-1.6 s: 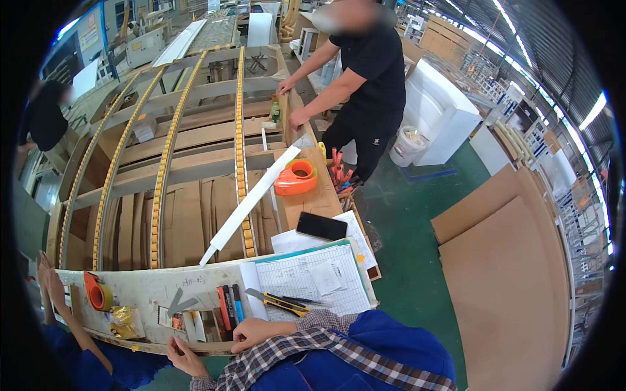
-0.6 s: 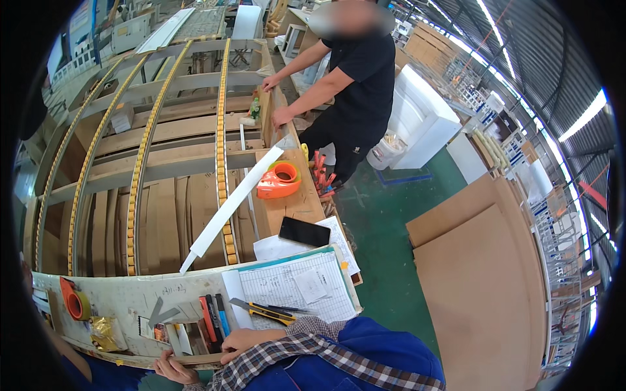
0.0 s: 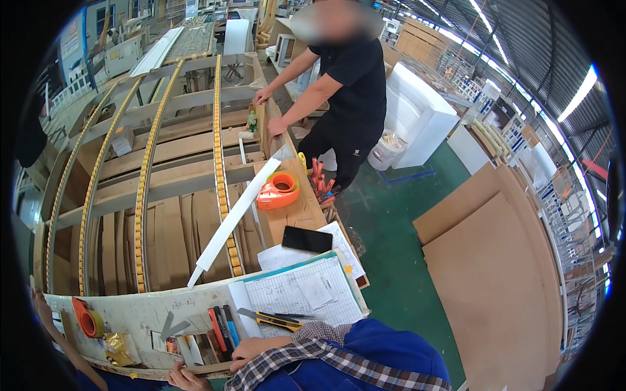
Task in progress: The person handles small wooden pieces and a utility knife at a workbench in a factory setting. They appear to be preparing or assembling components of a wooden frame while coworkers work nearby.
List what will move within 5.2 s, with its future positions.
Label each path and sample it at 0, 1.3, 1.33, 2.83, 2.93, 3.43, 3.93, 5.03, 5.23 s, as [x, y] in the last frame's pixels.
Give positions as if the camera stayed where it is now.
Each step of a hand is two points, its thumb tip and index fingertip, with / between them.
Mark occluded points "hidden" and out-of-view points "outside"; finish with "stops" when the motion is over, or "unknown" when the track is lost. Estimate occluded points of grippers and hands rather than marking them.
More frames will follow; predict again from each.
right hand: [233, 369]/[244, 363] [233, 367]/[236, 354] [233, 366]/[234, 352] [228, 358]/[226, 351] [228, 355]/[225, 349] [229, 359]/[226, 348] [226, 358]/[234, 352] stops

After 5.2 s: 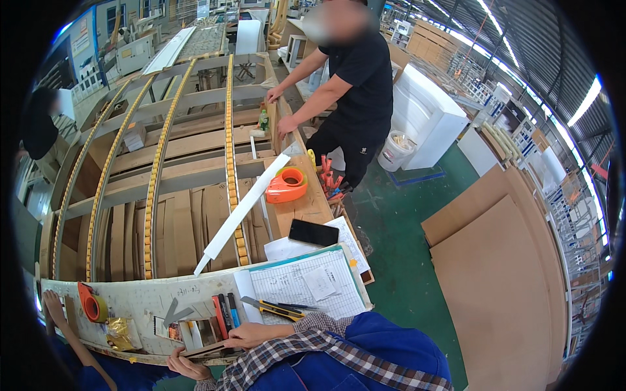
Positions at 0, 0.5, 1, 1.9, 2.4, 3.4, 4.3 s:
brown cardboard strip: [204, 349] [198, 345] [199, 343] [200, 343] [201, 341] [210, 275] [286, 218]
left hand: [181, 356]/[181, 351] [181, 358]/[167, 347] [181, 357]/[168, 347] [182, 357]/[168, 346] [181, 356]/[169, 346] [168, 345]/[158, 335] [176, 340]/[168, 334]
right hand: [225, 344]/[238, 344] [224, 339]/[235, 342] [223, 337]/[234, 340] [223, 335]/[237, 340] [223, 336]/[237, 341] [235, 297]/[229, 308] [287, 233]/[275, 244]

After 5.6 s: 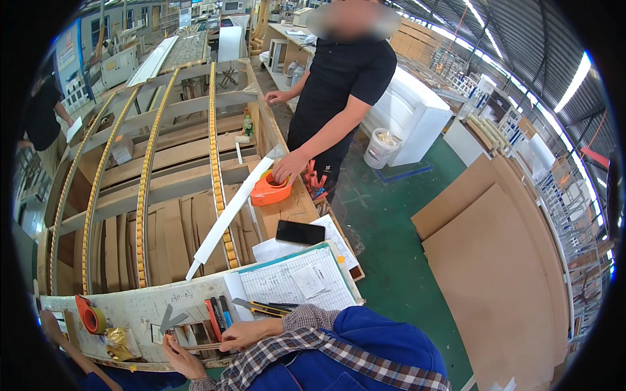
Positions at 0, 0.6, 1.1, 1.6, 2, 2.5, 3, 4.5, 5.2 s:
right hand: [221, 349]/[231, 349] [222, 346]/[229, 346] [222, 346]/[230, 344] [222, 344]/[221, 339] [226, 346]/[222, 337] [228, 348]/[221, 339] [223, 342]/[216, 337] [224, 336]/[223, 334] [221, 338]/[226, 341]

